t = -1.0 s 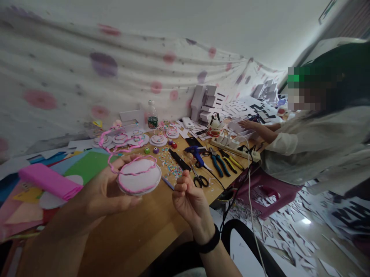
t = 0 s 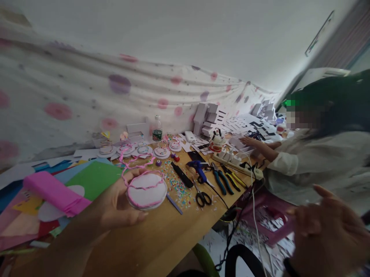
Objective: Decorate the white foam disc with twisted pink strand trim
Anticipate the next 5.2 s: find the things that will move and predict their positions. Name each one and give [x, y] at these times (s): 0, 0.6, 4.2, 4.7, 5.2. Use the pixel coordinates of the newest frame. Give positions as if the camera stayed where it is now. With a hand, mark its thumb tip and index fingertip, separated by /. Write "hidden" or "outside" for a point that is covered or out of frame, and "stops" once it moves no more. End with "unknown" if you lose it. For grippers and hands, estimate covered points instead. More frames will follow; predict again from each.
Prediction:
white foam disc with twisted pink strand trim: [148, 192] [149, 192] [110, 167] [108, 167] [125, 147]
right hand: [312, 189]/[305, 187] [223, 188]/[216, 222] unknown

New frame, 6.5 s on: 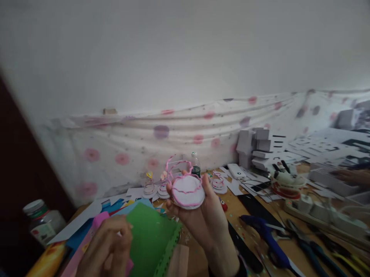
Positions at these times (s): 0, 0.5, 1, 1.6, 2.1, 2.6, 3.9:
white foam disc with twisted pink strand trim: [188, 192] [180, 197] [173, 201] stops
right hand: [201, 175]/[185, 172] [197, 176]/[179, 174] [190, 178]/[170, 176] [191, 179]/[173, 174] [190, 180]/[172, 173] [189, 178]/[172, 174] [189, 183]/[173, 173]

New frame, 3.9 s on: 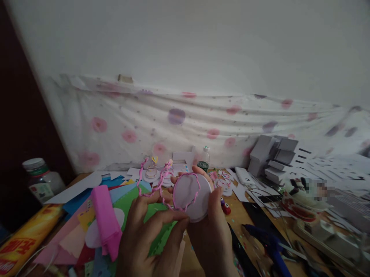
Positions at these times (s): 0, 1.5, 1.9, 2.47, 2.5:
white foam disc with twisted pink strand trim: [192, 197] [183, 199] [177, 202] stops
left hand: [177, 217]/[183, 217] [184, 220]/[179, 214] unknown
right hand: [220, 184]/[193, 164] [207, 172]/[180, 170] [198, 171]/[174, 173] stops

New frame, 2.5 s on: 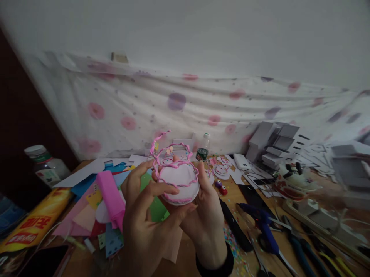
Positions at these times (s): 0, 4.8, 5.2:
white foam disc with twisted pink strand trim: [179, 183] [197, 179] [159, 195]
left hand: [185, 196]/[175, 194] [174, 216]/[152, 170] [170, 221]/[159, 166]
right hand: [200, 155]/[175, 159] [197, 163]/[179, 162] unknown

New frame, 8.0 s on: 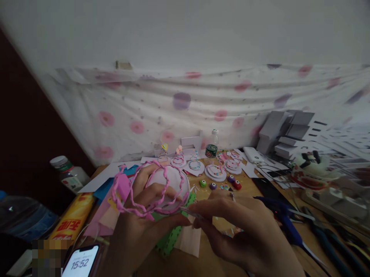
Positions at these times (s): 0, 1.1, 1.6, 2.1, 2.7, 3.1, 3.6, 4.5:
white foam disc with twisted pink strand trim: hidden [167, 192] [165, 191] [162, 189] [159, 186] [158, 185] [165, 187] [172, 187]
small white paper scrap: [186, 211] [193, 205] [192, 200] [191, 194] [189, 188] [187, 184] [207, 175] [227, 176]
right hand: [203, 216]/[190, 215] [208, 208]/[194, 204] [210, 206]/[194, 200] [207, 207]/[193, 197] [203, 198]/[191, 197] [202, 194]/[189, 192] [211, 177]/[201, 177] [227, 174]/[222, 179]

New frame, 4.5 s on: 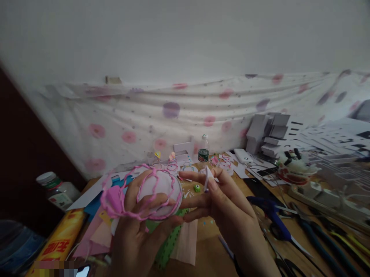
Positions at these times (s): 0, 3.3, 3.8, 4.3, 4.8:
white foam disc with twisted pink strand trim: [160, 194] hidden [177, 215] [188, 218] [198, 221]
small white paper scrap: [208, 178] [266, 195] [268, 238] outside outside
right hand: [206, 177]/[204, 182] [279, 205]/[267, 210] [284, 243]/[274, 260] outside outside

